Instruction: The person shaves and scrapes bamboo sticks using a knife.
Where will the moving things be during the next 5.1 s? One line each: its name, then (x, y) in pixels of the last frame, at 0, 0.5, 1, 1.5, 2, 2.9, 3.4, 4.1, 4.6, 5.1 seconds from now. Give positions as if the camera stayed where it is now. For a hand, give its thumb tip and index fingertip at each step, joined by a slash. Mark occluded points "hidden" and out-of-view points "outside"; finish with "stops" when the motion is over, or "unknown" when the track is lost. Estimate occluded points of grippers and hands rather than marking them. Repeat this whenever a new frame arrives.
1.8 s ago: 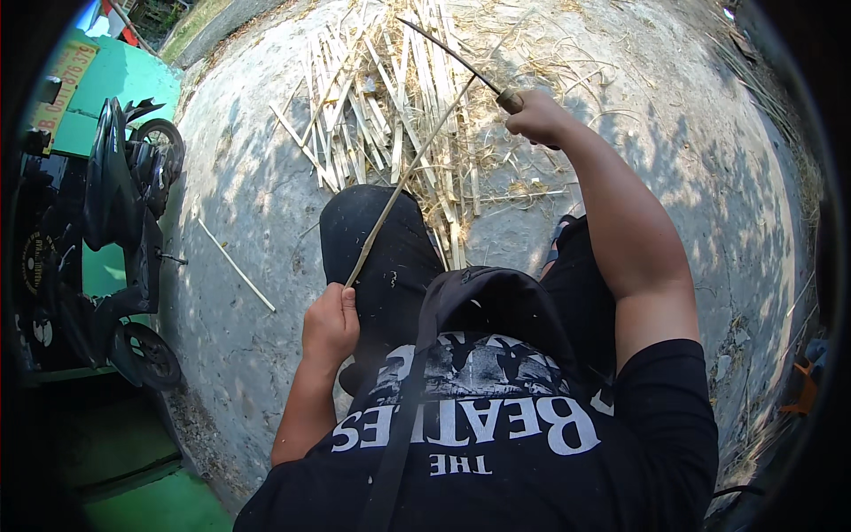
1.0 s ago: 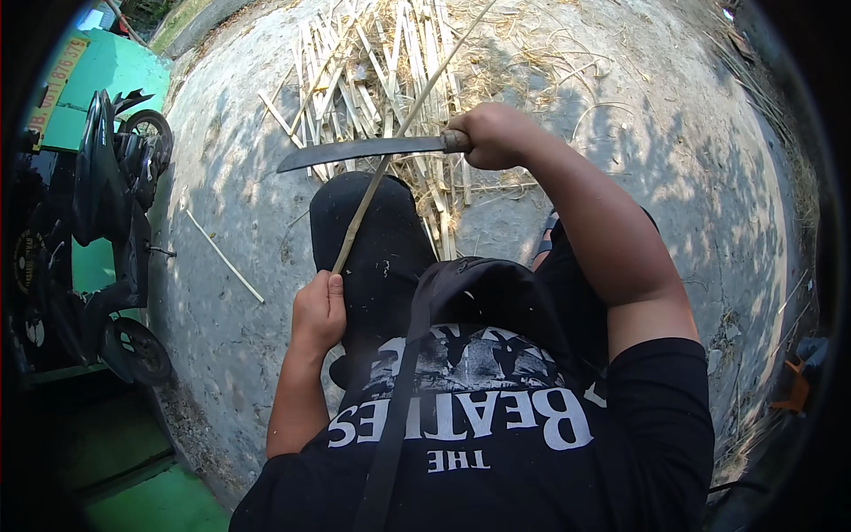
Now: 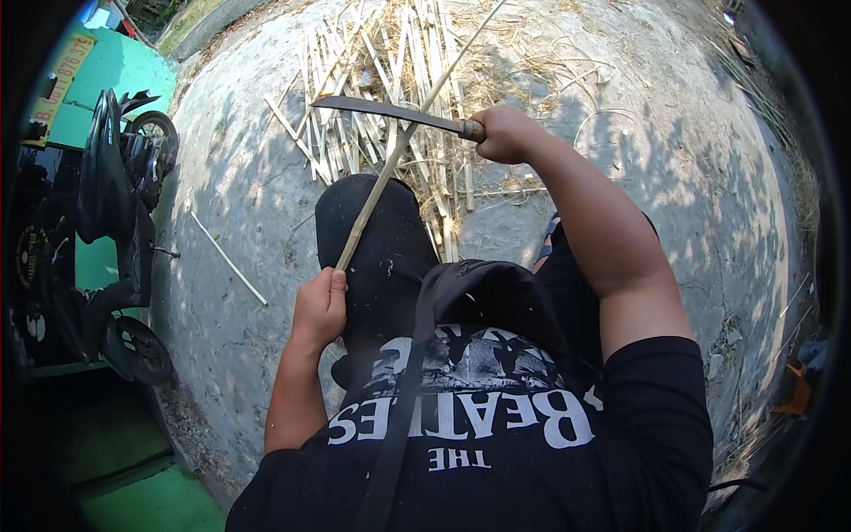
long knife with wooden handle: (403, 113) (443, 83) (417, 99) (471, 59) (419, 97) (425, 106) (421, 97) (427, 99) (436, 82) (416, 102)
long thin bamboo strip: (406, 137) (419, 145) (411, 141) (420, 143) (419, 139) (427, 137) (427, 130) (415, 145) (408, 150) (401, 166)
left hand: (342, 274)/(338, 292) (342, 274)/(338, 290) (340, 273)/(338, 291) (341, 276)/(337, 293) (338, 274)/(338, 292) (333, 275)/(337, 299) (334, 276)/(339, 299) (342, 301)/(342, 318) stops
right hand: (483, 151)/(478, 147) (506, 130)/(499, 125) (488, 145)/(483, 140) (515, 121)/(515, 118) (499, 132)/(493, 124) (500, 126)/(509, 111) (491, 130)/(506, 114) (498, 130)/(504, 123) (499, 131)/(502, 125) (490, 144)/(491, 138)

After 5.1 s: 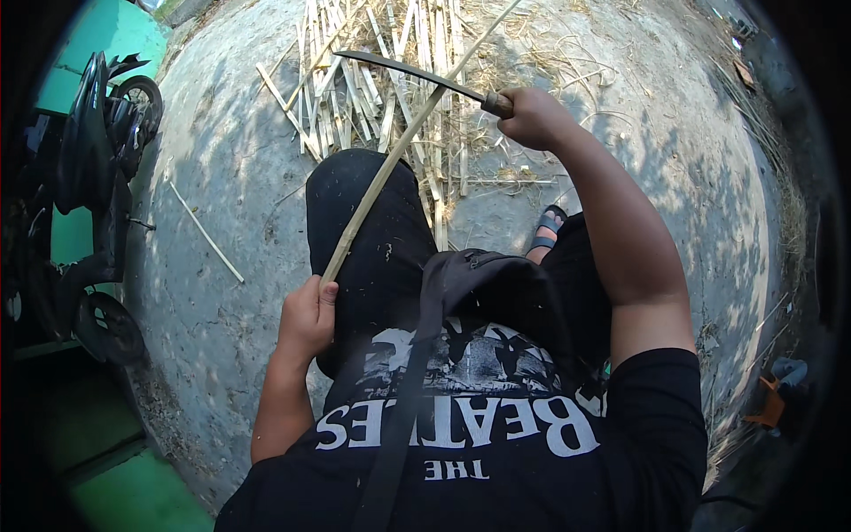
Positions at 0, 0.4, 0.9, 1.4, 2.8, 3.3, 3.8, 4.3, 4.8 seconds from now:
long knife with wooden handle: (427, 76) (386, 136) (386, 134) (373, 139) (369, 149) (422, 69) (383, 131) (375, 134) (375, 150)
long thin bamboo strip: (404, 141) (402, 150) (412, 135) (397, 145) (401, 123) (436, 104) (429, 113) (421, 112) (422, 115)
left hand: (335, 282)/(323, 302) (337, 280)/(325, 300) (339, 276)/(326, 293) (336, 279)/(323, 297) (335, 264)/(324, 283) (341, 266)/(330, 278) (340, 266)/(328, 279) stops
right hand: (499, 128)/(500, 122) (473, 143)/(476, 141) (475, 145)/(476, 140) (463, 140)/(468, 136) (457, 133)/(465, 127) (502, 111)/(506, 105) (467, 140)/(479, 133) (473, 135)/(471, 130) (476, 129)/(474, 124)

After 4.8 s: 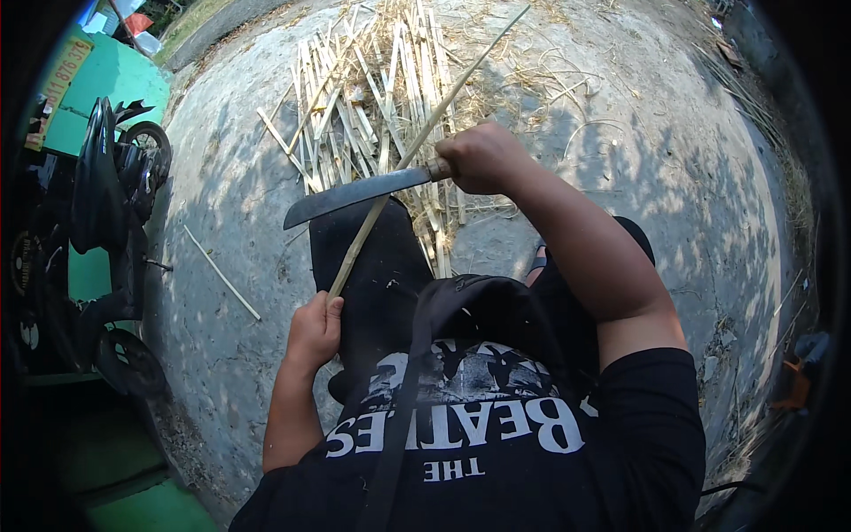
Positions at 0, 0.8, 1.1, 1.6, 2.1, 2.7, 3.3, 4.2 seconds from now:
long knife with wooden handle: (371, 188) (388, 138) (424, 97) (410, 92) (382, 135) (420, 93) (420, 93) (379, 138)
long thin bamboo strip: (411, 152) (408, 144) (404, 150) (394, 149) (387, 153) (400, 146) (400, 147) (383, 163)
right hand: (463, 159)/(461, 155) (472, 160)/(470, 154) (490, 138)/(487, 135) (482, 142)/(477, 137) (469, 154)/(467, 147) (483, 143)/(481, 139) (484, 141)/(482, 136) (466, 166)/(462, 161)

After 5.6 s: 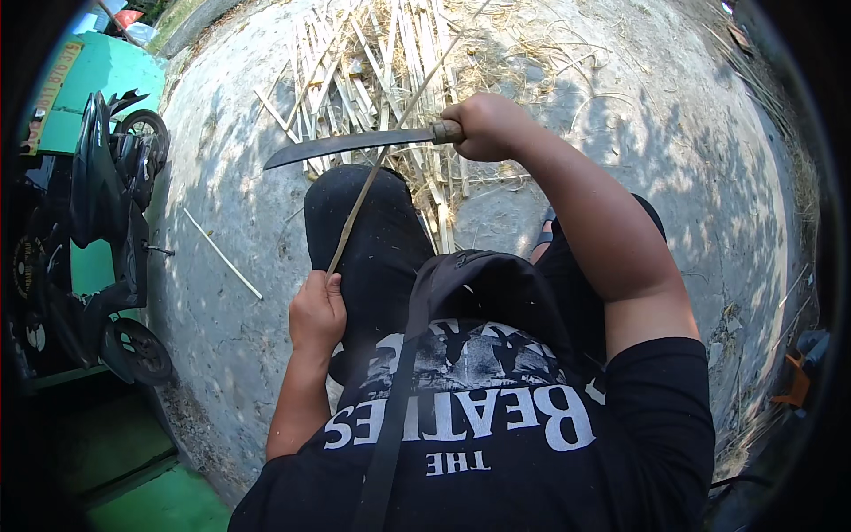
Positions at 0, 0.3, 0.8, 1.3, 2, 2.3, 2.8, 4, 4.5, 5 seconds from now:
long knife with wooden handle: (366, 140) (414, 69) (447, 53) (393, 89) (361, 138) (392, 89) (419, 78) (368, 115) (394, 81) (391, 75)
right hand: (461, 140)/(457, 134) (480, 121)/(483, 117) (499, 114)/(503, 110) (475, 130)/(473, 124) (455, 146)/(455, 140) (474, 128)/(470, 121) (491, 119)/(490, 115) (457, 138)/(458, 134) (471, 124)/(475, 118) (470, 120)/(471, 117)

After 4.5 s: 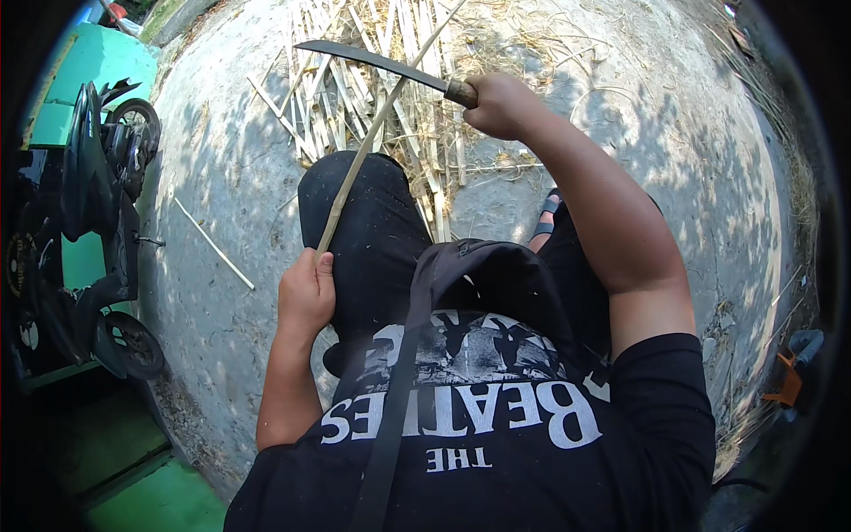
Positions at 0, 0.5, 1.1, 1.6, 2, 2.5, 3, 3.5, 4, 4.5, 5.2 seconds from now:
long knife with wooden handle: (392, 65) (390, 59) (367, 83) (374, 77) (484, 21) (444, 31) (422, 48) (365, 107) (374, 77) (350, 129) (375, 92)
long thin bamboo strip: (382, 116) (378, 118) (381, 110) (384, 107) (400, 109) (391, 130) (383, 131) (367, 136) (370, 136) (369, 130) (365, 122)
left hand: (329, 251)/(319, 271) (329, 251)/(320, 271) (330, 251)/(319, 271) (329, 250)/(319, 270) (326, 252)/(315, 271) (307, 296)/(298, 313) (309, 306)/(303, 319) (314, 306)/(310, 316) (312, 307)/(308, 316) (313, 290)/(306, 301) (313, 283)/(309, 294)
right hand: (472, 111)/(475, 104) (470, 107)/(471, 103) (458, 116)/(456, 110) (464, 112)/(462, 107) (521, 83)/(523, 78) (505, 86)/(502, 82) (495, 102)/(494, 98) (458, 121)/(460, 119) (468, 108)/(464, 103) (445, 138)/(445, 132) (466, 117)/(464, 112)

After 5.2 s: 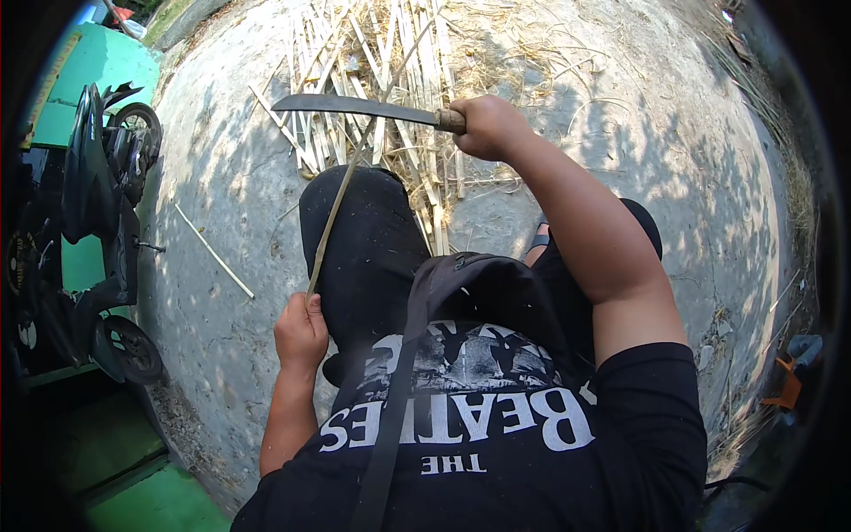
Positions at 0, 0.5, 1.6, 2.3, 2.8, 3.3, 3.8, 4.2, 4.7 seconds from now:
long knife with wooden handle: (374, 108) (374, 98) (367, 132) (370, 144) (371, 125) (358, 137) (346, 158) (343, 169) (340, 186)
long thin bamboo strip: (364, 137) (366, 129) (366, 143) (372, 153) (378, 156) (370, 161) (370, 162) (363, 157) (367, 154)
left hand: (314, 295)/(310, 305) (312, 292)/(309, 304) (330, 296)/(322, 307) (332, 296)/(316, 301) (340, 289)/(327, 299) stops
right hand: (463, 132)/(461, 128) (463, 126)/(462, 120) (457, 136)/(457, 131) (456, 138)/(458, 134) (456, 139)/(458, 135) (455, 149)/(450, 143) (439, 148)/(442, 143) (431, 155)/(436, 149) (428, 158)/(428, 155)

